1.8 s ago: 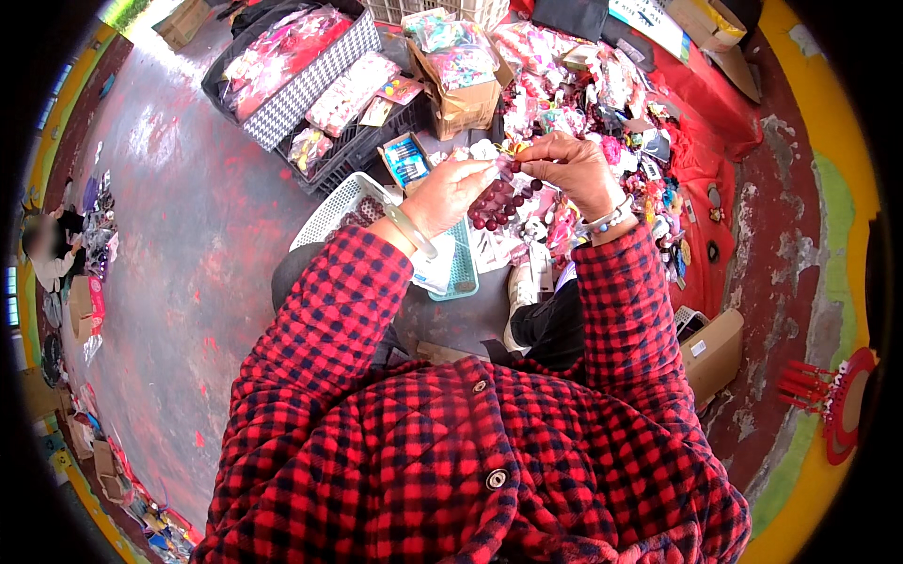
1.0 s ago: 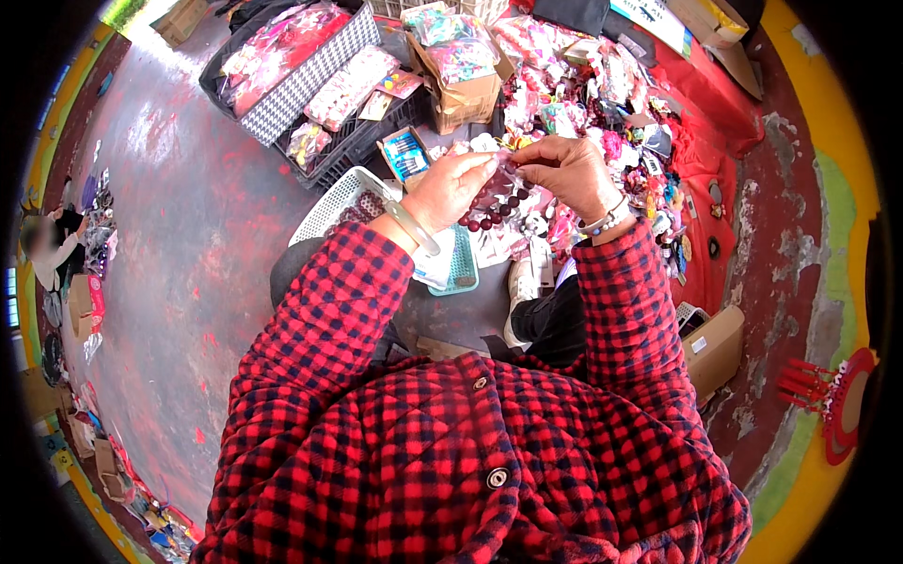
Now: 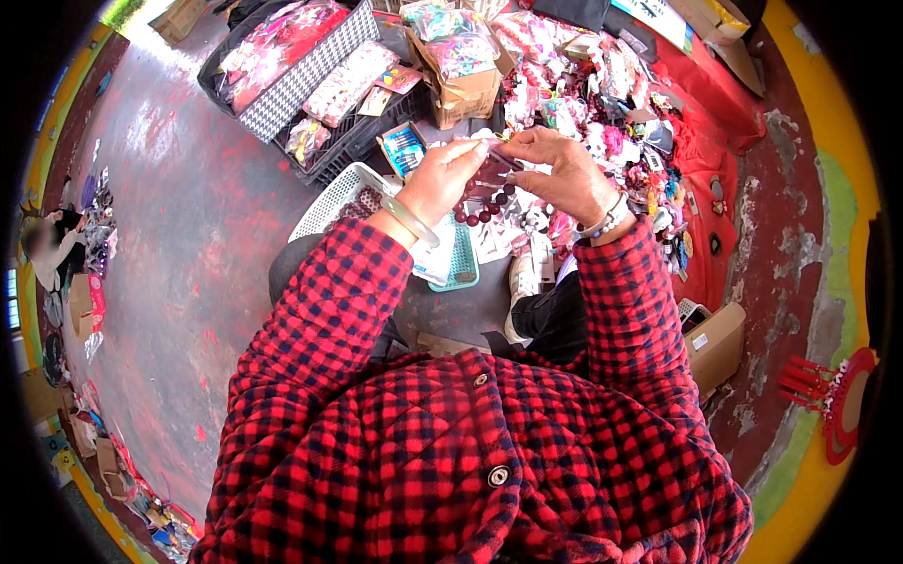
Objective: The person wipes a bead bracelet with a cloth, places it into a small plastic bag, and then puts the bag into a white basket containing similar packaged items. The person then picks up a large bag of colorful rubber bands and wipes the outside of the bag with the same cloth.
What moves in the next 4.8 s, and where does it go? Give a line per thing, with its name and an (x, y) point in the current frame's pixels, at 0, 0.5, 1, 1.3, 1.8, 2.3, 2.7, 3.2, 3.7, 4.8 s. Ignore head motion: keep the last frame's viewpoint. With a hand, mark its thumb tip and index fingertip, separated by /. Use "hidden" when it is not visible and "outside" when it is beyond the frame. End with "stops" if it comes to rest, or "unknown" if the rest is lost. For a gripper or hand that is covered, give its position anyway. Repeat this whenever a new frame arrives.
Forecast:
left hand: (480, 148)/(498, 147) (477, 137)/(503, 139) (478, 136)/(503, 136) (468, 128)/(493, 126) (472, 133)/(496, 135) (473, 134)/(497, 137) (480, 142)/(502, 146) (486, 154)/(500, 157) (474, 134)/(498, 141) (488, 151)/(504, 140)
right hand: (519, 174)/(503, 149) (516, 161)/(505, 142) (510, 163)/(506, 137) (518, 161)/(519, 133) (523, 167)/(517, 137) (523, 166)/(522, 153) (524, 179)/(525, 168) (529, 185)/(524, 180) (517, 164)/(513, 148) (517, 167)/(514, 158)

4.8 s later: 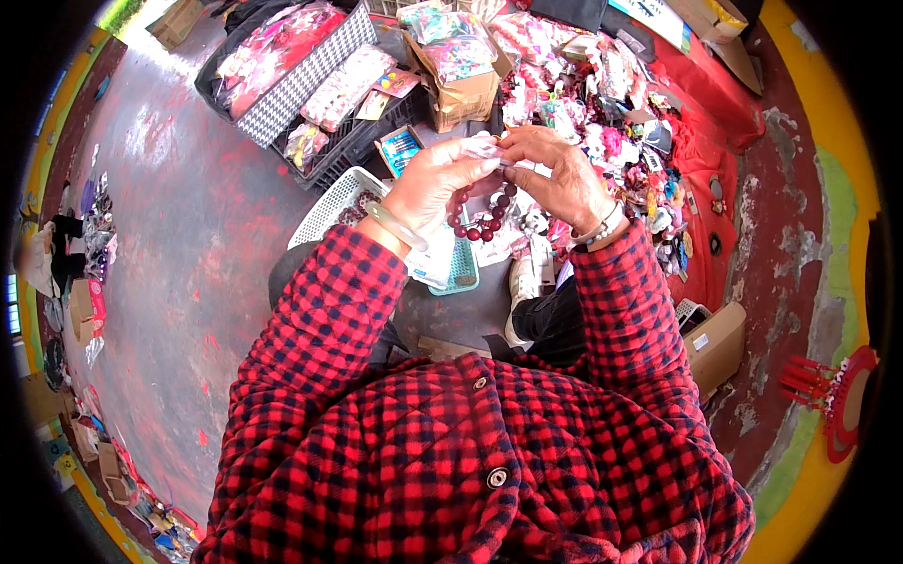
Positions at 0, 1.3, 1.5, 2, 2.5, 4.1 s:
dark red bead bracelet: (481, 204) (479, 201) (479, 199) (471, 185) (474, 180) (484, 190)
small clear zip bag: (481, 196) (479, 192) (479, 190) (475, 172) (478, 166) (484, 180)
left hand: (486, 157)/(501, 146) (478, 162)/(488, 156) (479, 164)/(487, 158) (481, 158)/(487, 152) stops

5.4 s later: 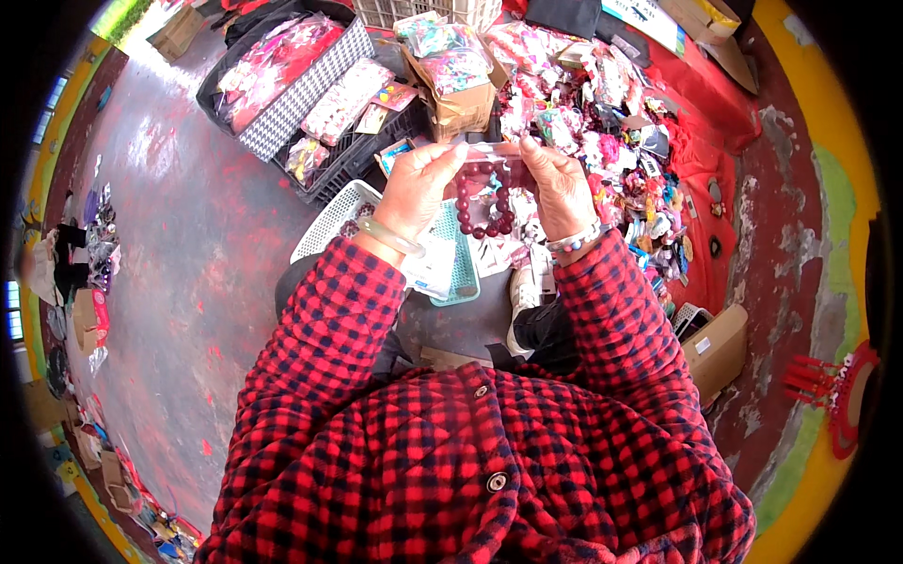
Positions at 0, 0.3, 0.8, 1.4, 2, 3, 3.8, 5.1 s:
dark red bead bracelet: (484, 199) (489, 209) (483, 202) (485, 186) (489, 178) (496, 173) (501, 175) (492, 172)
small clear zip bag: (487, 189) (489, 201) (482, 192) (482, 178) (482, 176) (492, 173) (496, 173) (489, 168)
left hand: (462, 148)/(482, 153) (479, 164)/(487, 164) (459, 153)/(464, 159) (460, 153)/(466, 153) (475, 167)/(480, 161) (458, 150)/(462, 154) (461, 147)/(464, 145) (456, 141)/(461, 152)
right hand: (513, 155)/(504, 151) (503, 167)/(499, 165) (498, 159)/(491, 147) (495, 185)/(498, 171) (506, 170)/(499, 160) (518, 154)/(507, 151) (520, 149)/(504, 151) (524, 144)/(509, 147)

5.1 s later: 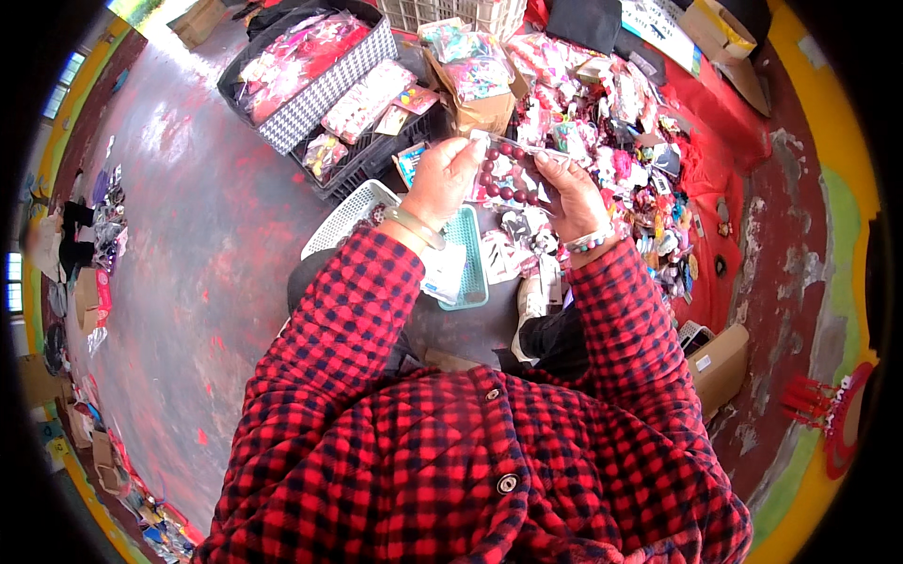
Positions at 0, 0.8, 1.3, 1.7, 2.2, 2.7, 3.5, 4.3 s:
dark red bead bracelet: (511, 179) (521, 211) (511, 210) (505, 212) (502, 216) (507, 218) (516, 226) (508, 217)
small clear zip bag: (508, 175) (519, 203) (511, 201) (506, 204) (503, 208) (508, 209) (515, 218) (509, 209)
left hand: (478, 147)/(481, 158) (496, 195)/(488, 198) (502, 177)/(506, 178) (496, 182)/(502, 178) (495, 182)/(501, 175) (497, 181)/(500, 184) (494, 185)/(506, 181) (493, 170)/(500, 170)
right hand: (543, 154)/(528, 156) (545, 174)/(534, 160) (537, 178)/(536, 169) (522, 185)/(520, 183) (524, 178)/(523, 176) (516, 179)/(514, 178) (524, 179)/(523, 181) (527, 173)/(521, 168)

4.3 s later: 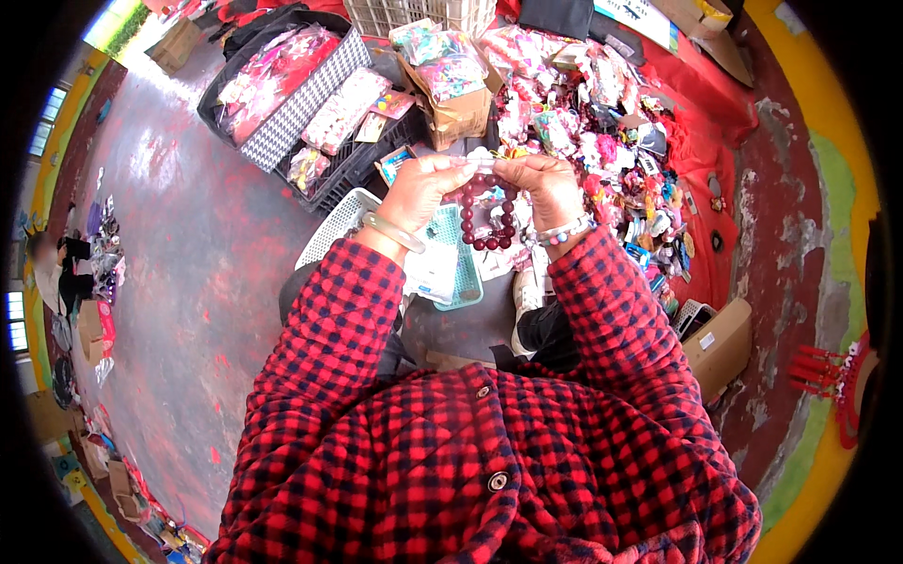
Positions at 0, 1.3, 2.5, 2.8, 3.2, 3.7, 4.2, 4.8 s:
dark red bead bracelet: (488, 213) (469, 199) (464, 187) (465, 189) (475, 191) (479, 182) (490, 185) (485, 189)
small clear zip bag: (488, 204) (470, 191) (466, 178) (466, 178) (475, 183) (477, 171) (490, 176) (484, 181)
left hand: (468, 167)/(475, 166) (441, 148)/(456, 152) (433, 145)/(446, 150) (436, 145)/(450, 153) (447, 155)/(454, 158) (470, 170)/(475, 168) (468, 165)/(477, 163) (458, 164)/(462, 162)
right hand: (503, 167)/(496, 163) (499, 166)/(488, 181) (475, 191)/(469, 189) (476, 187)/(474, 184) (481, 177)/(479, 182) (494, 168)/(491, 177) (521, 147)/(507, 152) (519, 150)/(511, 151)

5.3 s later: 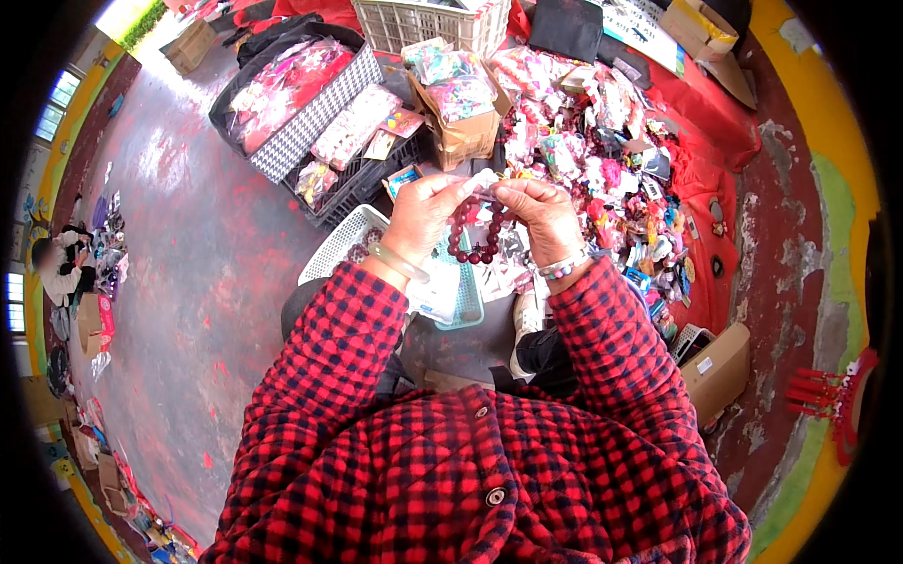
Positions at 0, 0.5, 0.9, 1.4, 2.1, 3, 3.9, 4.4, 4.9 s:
dark red bead bracelet: (476, 230) (477, 227) (479, 240) (485, 242) (490, 235) (499, 248) (499, 245) (488, 235) (503, 241)
small clear zip bag: (477, 219) (477, 218) (479, 231) (485, 234) (490, 227) (499, 238) (498, 236) (488, 226) (501, 233)
left hand: (467, 185)/(477, 190) (482, 203)/(486, 198) (474, 205)/(479, 201) (472, 199)/(482, 195) (475, 204)/(482, 197) (487, 209)/(493, 208) (471, 201)/(487, 197) (472, 197)/(482, 195) (480, 197)/(491, 192)
right hand: (501, 194)/(497, 187) (501, 204)/(499, 198) (494, 204)/(498, 202) (497, 198)/(504, 196) (512, 193)/(508, 190) (512, 195)/(508, 200) (515, 195)/(511, 197) (504, 197)/(497, 188) (520, 189)/(510, 185)

